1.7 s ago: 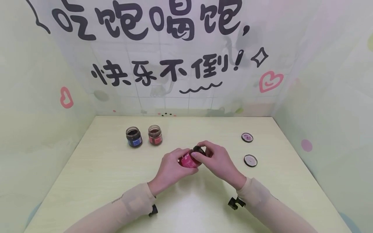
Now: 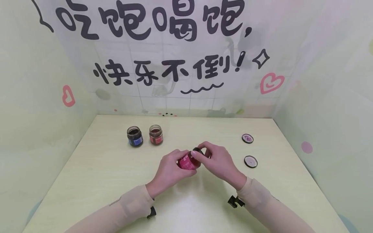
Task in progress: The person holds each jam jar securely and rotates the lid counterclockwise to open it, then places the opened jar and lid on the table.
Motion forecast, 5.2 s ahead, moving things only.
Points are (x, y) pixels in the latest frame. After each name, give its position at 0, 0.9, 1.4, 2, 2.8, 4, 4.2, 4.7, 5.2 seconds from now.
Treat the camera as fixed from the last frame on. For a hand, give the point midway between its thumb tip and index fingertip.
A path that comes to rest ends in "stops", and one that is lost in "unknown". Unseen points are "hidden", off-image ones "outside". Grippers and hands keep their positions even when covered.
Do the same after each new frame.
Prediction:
jam jar with pink label: (189, 161) (189, 161) (189, 160) (187, 161) (186, 162) (186, 165) stops
black jar lid with white inside: (198, 154) (197, 155) (197, 155) (196, 156) (195, 156) (194, 159) stops
left hand: (189, 162) (189, 162) (187, 162) (186, 162) (186, 163) (185, 166) stops
right hand: (189, 152) (189, 153) (188, 153) (186, 154) (186, 153) (186, 158) stops

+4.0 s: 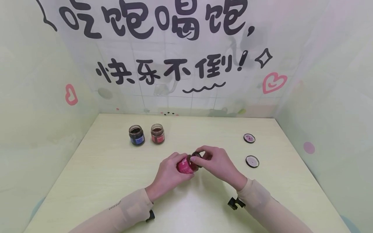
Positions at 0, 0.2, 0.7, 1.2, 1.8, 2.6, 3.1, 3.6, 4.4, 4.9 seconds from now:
jam jar with pink label: (187, 164) (187, 165) (186, 165) (186, 166) (186, 167) (185, 168) (184, 169) (183, 167) (173, 162) (165, 161)
black jar lid with white inside: (196, 159) (196, 159) (196, 159) (195, 160) (195, 162) (194, 163) (194, 164) (199, 165) (206, 169) (215, 168)
left hand: (186, 165) (186, 165) (186, 166) (185, 166) (185, 168) (184, 169) (184, 170) (181, 169) (172, 164) (166, 162)
right hand: (187, 157) (188, 157) (187, 157) (187, 158) (187, 160) (186, 161) (187, 163) (191, 163) (202, 171) (211, 171)

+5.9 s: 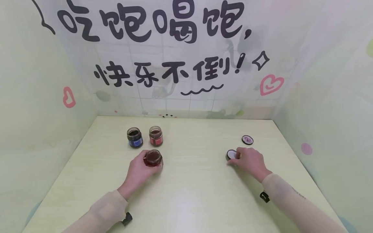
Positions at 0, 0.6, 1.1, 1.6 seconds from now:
jam jar with pink label: (153, 159) (146, 157) (143, 157) (143, 157)
black jar lid with white inside: (233, 155) (237, 147) stops
left hand: (153, 160) (146, 157) (143, 157) (143, 157)
right hand: (227, 161) (231, 152) (232, 150) (233, 149)

